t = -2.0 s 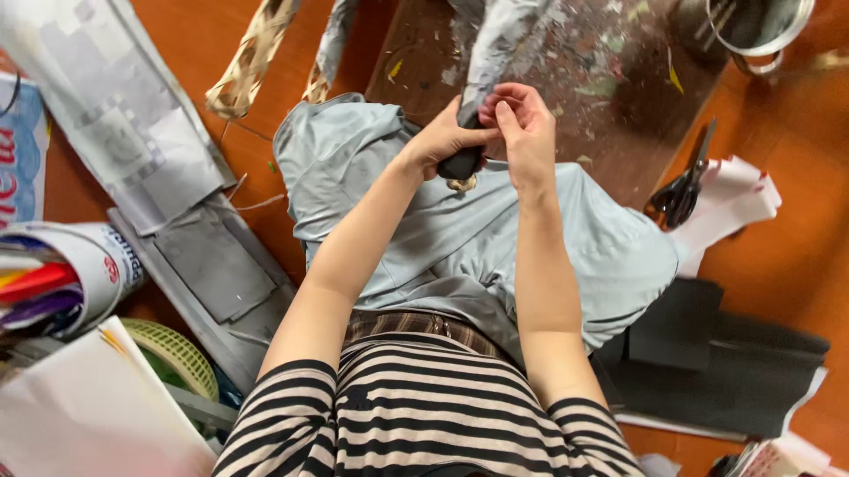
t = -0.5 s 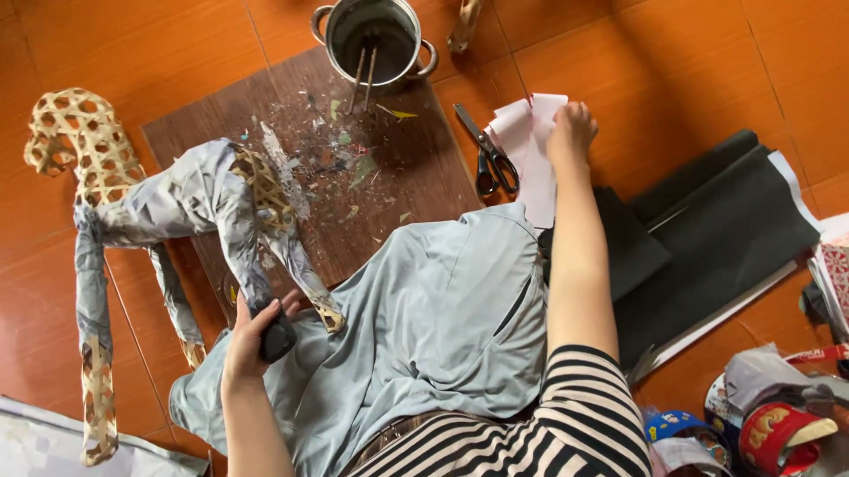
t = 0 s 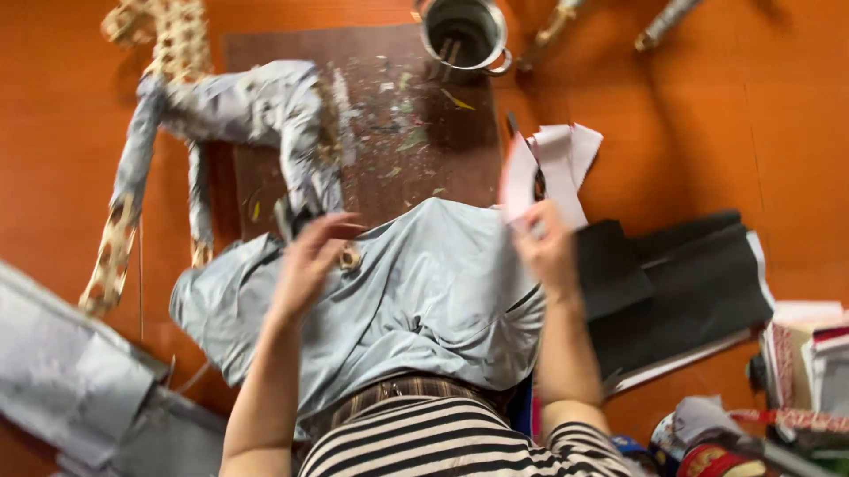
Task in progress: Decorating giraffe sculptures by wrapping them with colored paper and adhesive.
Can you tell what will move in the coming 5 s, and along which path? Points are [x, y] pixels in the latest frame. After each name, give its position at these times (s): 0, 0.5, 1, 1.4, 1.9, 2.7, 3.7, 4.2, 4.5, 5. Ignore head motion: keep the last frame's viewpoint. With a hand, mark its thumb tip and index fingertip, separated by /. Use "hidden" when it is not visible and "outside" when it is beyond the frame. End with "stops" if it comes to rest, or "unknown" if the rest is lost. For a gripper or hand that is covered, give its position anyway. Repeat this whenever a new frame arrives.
bunch of red paper strips with white backs: [517, 179] [319, 277] [308, 306] [322, 329] [386, 309] [494, 304] [454, 261] [449, 268] [469, 271] [468, 264]
long red paper strip with white back: hidden hidden hidden hidden hidden hidden hidden hidden [465, 241] [439, 242]
left hand: [344, 240]/[352, 216] [328, 272]/[349, 252] [322, 301]/[340, 277] [346, 314]/[366, 298] [363, 317]/[361, 277] [409, 316]/[417, 291] [406, 326]/[415, 302] [434, 339]/[441, 329] [395, 297]/[403, 297] [321, 233]/[319, 230]
right hand: [517, 224]/[526, 225] [351, 368]/[340, 347] [351, 238]/[346, 211] [352, 278]/[352, 274] [422, 289]/[425, 279] unknown

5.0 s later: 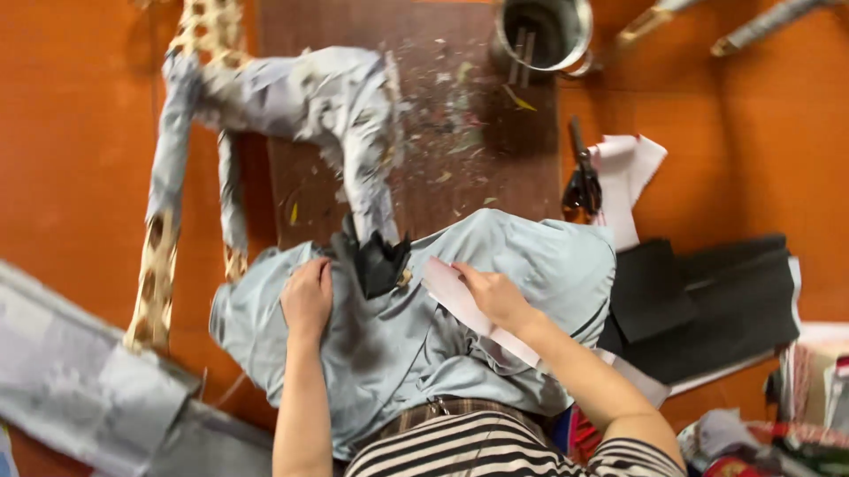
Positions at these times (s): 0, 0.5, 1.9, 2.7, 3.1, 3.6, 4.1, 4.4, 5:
bunch of red paper strips with white backs: [484, 318] [505, 310] stops
long red paper strip with white back: [454, 289] [507, 228] [547, 159] [523, 143] [502, 207] [442, 231] [434, 227] [434, 225] [429, 221]
pair of wooden chopsticks: [521, 56] [521, 56] [567, 78] [582, 124] stops
left hand: [327, 266]/[325, 262] [327, 256]/[325, 253] [324, 253]/[319, 250] [330, 249]/[328, 247] [319, 260]/[319, 256] [383, 281]/[367, 267] [388, 268]/[385, 254] [383, 252]/[382, 246] [351, 241]/[360, 246]
right hand: [466, 286]/[456, 269] [514, 187]/[509, 183] [548, 114]/[551, 117] [520, 91]/[515, 81] [476, 215]/[470, 193] [407, 263]/[398, 240] [401, 260]/[392, 239] [398, 262]/[385, 233] [429, 231]/[428, 227]

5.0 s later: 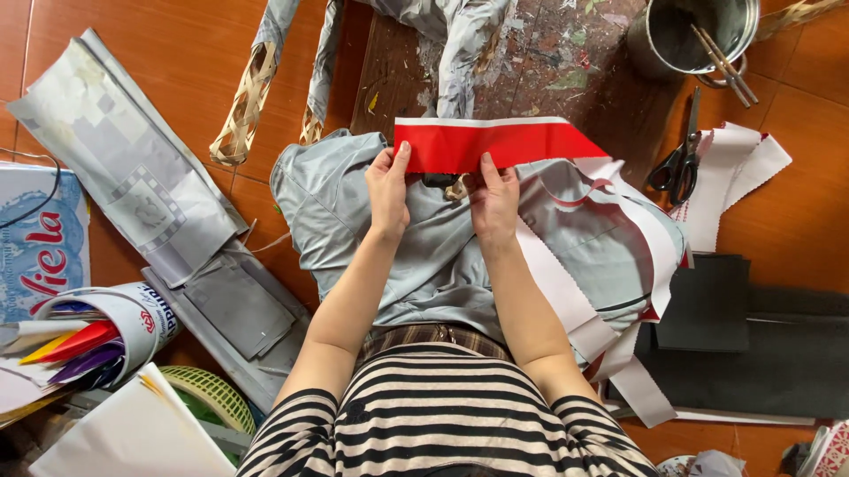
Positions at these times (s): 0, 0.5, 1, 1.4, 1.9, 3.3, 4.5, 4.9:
woven bamboo giraffe sculpture covered in grey paper: [431, 13] [431, 13] [428, 15] outside outside outside outside outside
long red paper strip with white back: [491, 143] [479, 147] [473, 148] [456, 152] [447, 142] [439, 138] [454, 140] [432, 48]
left hand: [402, 144]/[411, 152] [423, 154]/[413, 133] [461, 162]/[440, 134] [459, 161]/[436, 123] [422, 147]/[373, 105] [490, 138]/[499, 111] [452, 147]/[403, 93] [480, 38]/outside
right hand: [488, 154]/[487, 150] [486, 154]/[488, 145] [479, 158]/[474, 161] [457, 125]/[443, 142] [446, 122]/[436, 127] [465, 123]/[455, 124] [442, 94]/[427, 109] [439, 118]/[454, 101]

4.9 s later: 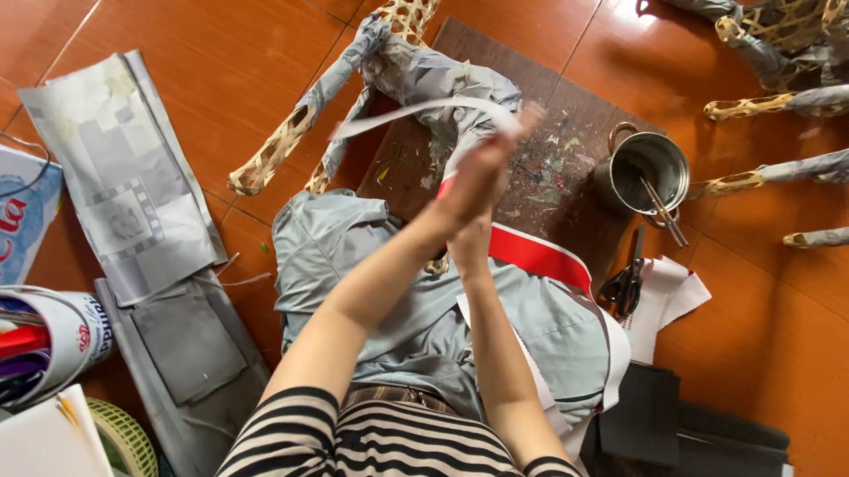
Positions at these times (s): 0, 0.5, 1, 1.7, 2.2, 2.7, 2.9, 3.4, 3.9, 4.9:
woven bamboo giraffe sculpture covered in grey paper: [438, 86] [463, 86] [444, 83] [448, 85] [436, 73] [434, 67] [431, 65] [442, 66] stops
long red paper strip with white back: [458, 152] [479, 198] [480, 202] [460, 203] [505, 173] [494, 183] [494, 184] [455, 193] [484, 149] [472, 164]
left hand: [500, 156]/[524, 130] [475, 205]/[455, 175] [470, 211]/[451, 180] [468, 203]/[434, 149] [511, 181]/[526, 135] [472, 184]/[459, 161] [472, 189]/[451, 147] [476, 193]/[456, 141] [471, 191]/[484, 164] [477, 197]/[456, 147]
right hand: [449, 205]/[463, 195] [494, 198]/[489, 191] [487, 211]/[479, 213] [463, 175]/[456, 177] [494, 186]/[490, 180] [522, 192]/[520, 188] [549, 207]/[555, 209] [481, 135]/[458, 148] [499, 161]/[481, 148] [509, 144]/[509, 137]

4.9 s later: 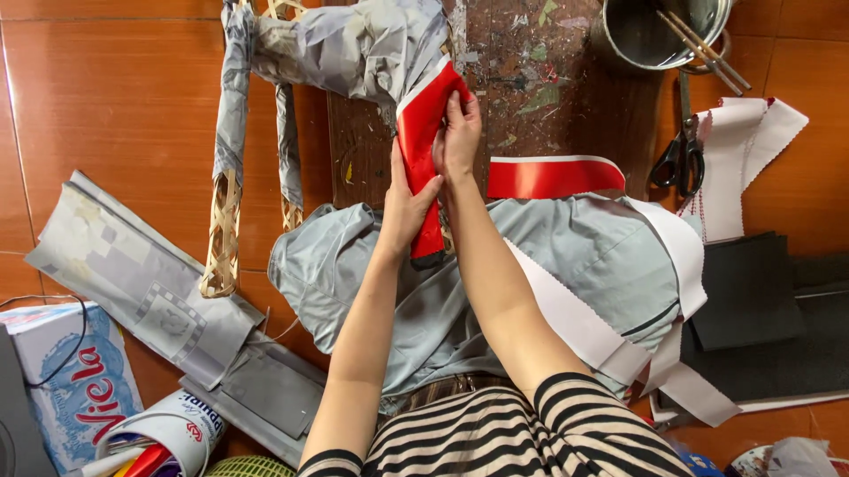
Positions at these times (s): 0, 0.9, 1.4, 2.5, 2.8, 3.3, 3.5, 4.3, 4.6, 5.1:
woven bamboo giraffe sculpture covered in grey paper: [338, 46] [342, 56] [333, 50] [334, 91] [347, 111] [364, 98] [348, 93] [355, 78] [317, 60] [349, 95]
long red paper strip with white back: [424, 139] [424, 150] [418, 139] [427, 173] [463, 156] [460, 183] [456, 176] [485, 137] [465, 127] [462, 162]
black paper square: [427, 260] [429, 265] [427, 247] [436, 232] [472, 210] [471, 255] [472, 244] [516, 193] [488, 179] [489, 236]
black paper square: [746, 291] [746, 291] [746, 291] [746, 291] [746, 291] [746, 291] [746, 291] [746, 291] [746, 291] [681, 313]
left hand: [439, 178]/[394, 134] [446, 193]/[400, 149] [358, 215]/[369, 192] [229, 295]/[231, 270] [292, 257]/[283, 254] [307, 257]/[305, 260] [261, 248]/[264, 252] [337, 255]/[318, 235] [341, 249]/[315, 219] [420, 353]/[415, 329]
right hand: [460, 93]/[457, 84] [441, 69]/[463, 48] [459, 53]/[464, 45] [613, 240]/[613, 225] [514, 281]/[502, 268] [259, 206]/[277, 168] [262, 181]/[278, 136] outside outside [630, 304]/[638, 295]

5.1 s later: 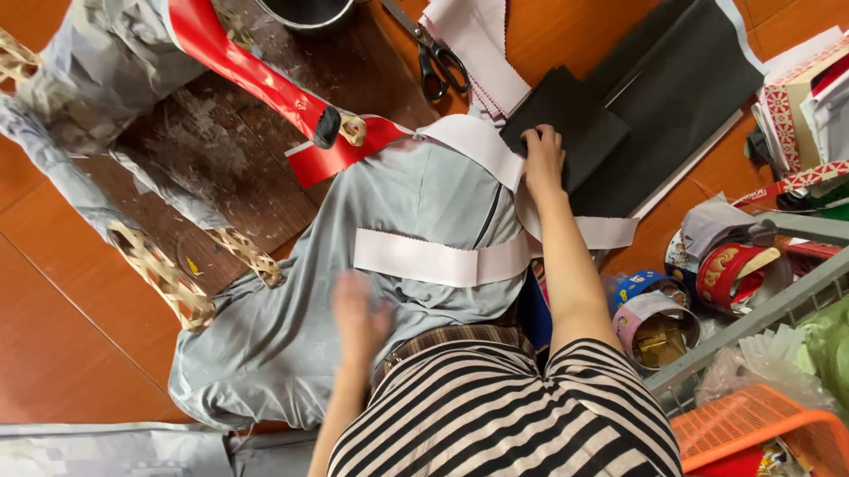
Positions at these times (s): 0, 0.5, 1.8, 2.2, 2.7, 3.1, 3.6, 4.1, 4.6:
black paper square: [568, 126] [581, 124] [538, 151] [559, 137] [662, 190] [556, 170] [341, 279] [295, 277] [253, 262]
left hand: [379, 299]/[356, 278] [370, 296]/[364, 283] [477, 248]/[489, 231] [545, 200]/[543, 189] [524, 208]/[519, 204] [519, 207]/[513, 167] [316, 316]/[284, 265] [269, 303]/[266, 294] [226, 309]/[254, 279]
right hand: [528, 149]/[526, 135] [543, 144]/[550, 143] [542, 156]/[547, 158] [565, 169]/[563, 173] [734, 200]/[732, 192] [573, 181]/[579, 173] [313, 252]/[310, 246] [303, 259]/[294, 242] [267, 245]/[255, 217]

